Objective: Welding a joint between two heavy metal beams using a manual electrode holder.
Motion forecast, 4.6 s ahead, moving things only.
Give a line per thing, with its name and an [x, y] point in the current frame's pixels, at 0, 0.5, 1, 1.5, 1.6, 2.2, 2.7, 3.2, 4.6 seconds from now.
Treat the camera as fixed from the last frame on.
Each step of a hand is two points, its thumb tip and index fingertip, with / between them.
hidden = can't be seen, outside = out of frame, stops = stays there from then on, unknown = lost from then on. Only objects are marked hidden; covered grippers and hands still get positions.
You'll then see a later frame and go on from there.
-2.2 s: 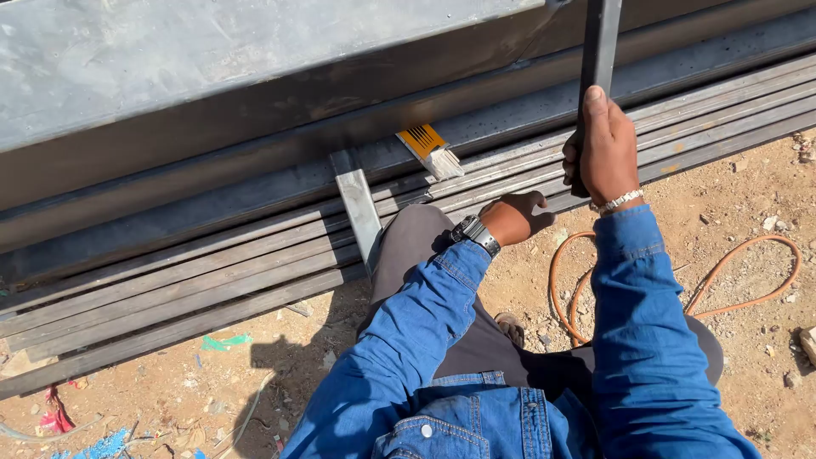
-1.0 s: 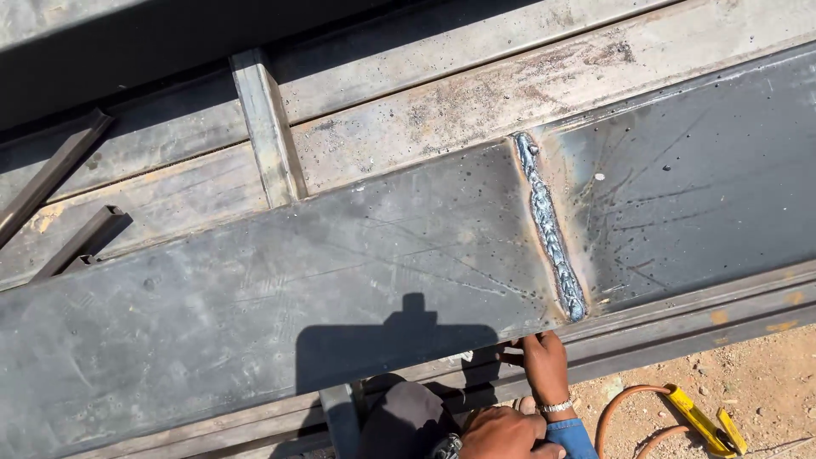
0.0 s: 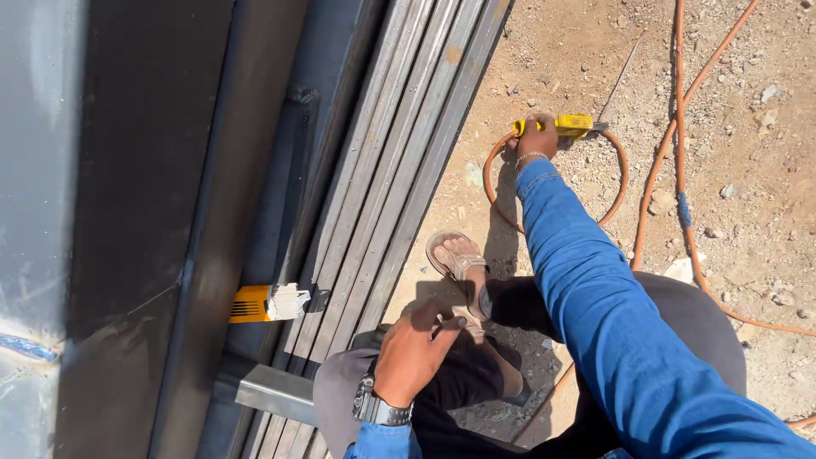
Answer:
yellow electrode holder: [561, 126] outside outside hidden outside outside outside outside outside
thin welding rod: [620, 80] [660, 99] hidden hidden hidden hidden hidden hidden hidden
left hand: [461, 323]/[448, 314] [537, 414]/[529, 408] outside/[588, 457] outside outside outside outside outside outside
right hand: [531, 118]/[533, 118] outside unknown

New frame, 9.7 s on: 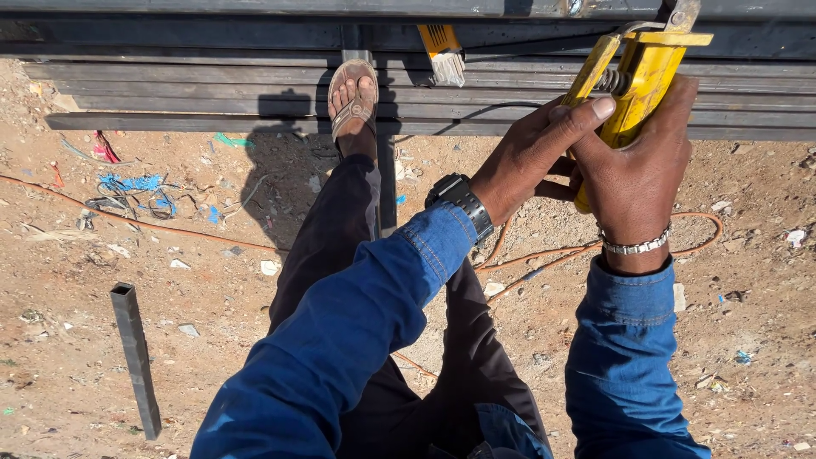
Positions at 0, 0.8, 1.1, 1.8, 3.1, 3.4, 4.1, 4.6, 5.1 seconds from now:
yellow electrode holder: [643, 78] [638, 74] [639, 73] [638, 75] [632, 76] [630, 77] stops
left hand: [601, 107]/[604, 110] [598, 107]/[600, 112] [595, 106]/[597, 115] [597, 108]/[596, 112] [589, 107]/[591, 110] stops
right hand: [573, 106]/[640, 84] [571, 111]/[634, 88] [571, 110]/[634, 88] [569, 111]/[634, 91] [567, 112]/[628, 89] stops

